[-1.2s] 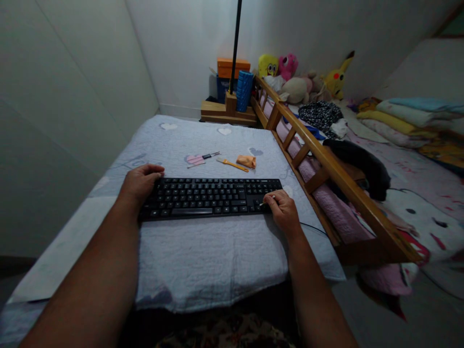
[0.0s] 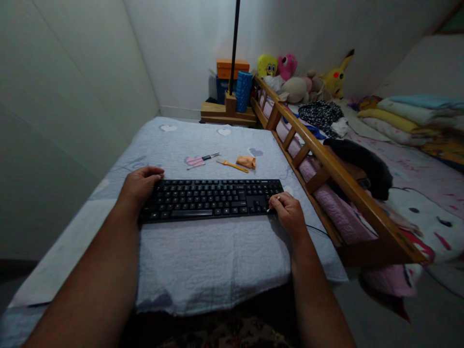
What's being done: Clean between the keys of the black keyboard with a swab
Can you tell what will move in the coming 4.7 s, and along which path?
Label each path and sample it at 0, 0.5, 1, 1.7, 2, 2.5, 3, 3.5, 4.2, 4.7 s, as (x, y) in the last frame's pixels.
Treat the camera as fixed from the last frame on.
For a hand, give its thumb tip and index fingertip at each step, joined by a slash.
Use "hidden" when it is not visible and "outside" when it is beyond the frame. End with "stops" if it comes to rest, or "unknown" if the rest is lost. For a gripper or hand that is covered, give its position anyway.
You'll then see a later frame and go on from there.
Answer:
white cotton swab: (274, 205) (270, 207) (268, 205) (268, 207) (267, 208) (264, 207) (262, 206) (261, 204) (266, 203) (261, 203)
right hand: (273, 198)/(270, 208) (269, 200)/(266, 209) (267, 200)/(264, 207) (267, 201)/(265, 210) (266, 202)/(265, 211) (262, 203)/(260, 211) (262, 202)/(259, 209) (261, 200)/(258, 206) (266, 198)/(263, 205) (260, 201)/(257, 206)

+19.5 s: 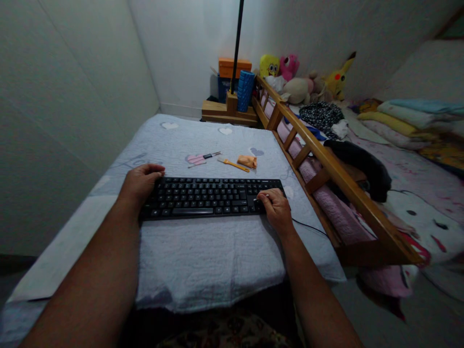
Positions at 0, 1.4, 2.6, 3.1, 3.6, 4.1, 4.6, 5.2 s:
right hand: (261, 194)/(257, 200) (267, 193)/(261, 199) (266, 195)/(262, 204) (262, 196)/(259, 205) (262, 197)/(259, 206) (261, 199)/(260, 209) (262, 196)/(259, 206) (260, 197)/(257, 205)

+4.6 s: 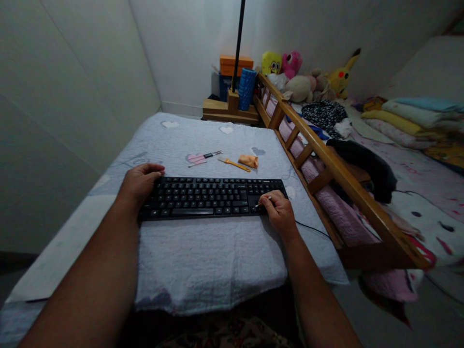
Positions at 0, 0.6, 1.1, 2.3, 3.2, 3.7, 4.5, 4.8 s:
white cotton swab: (262, 203) (261, 202) (258, 202) (266, 207) (276, 206) (274, 200) (258, 183) (253, 181)
right hand: (263, 197)/(260, 207) (261, 198)/(258, 206) (257, 199)/(253, 207) (266, 201)/(264, 211) (275, 199)/(273, 208) (275, 195)/(272, 203) (257, 179)/(252, 184) (252, 179)/(248, 183)

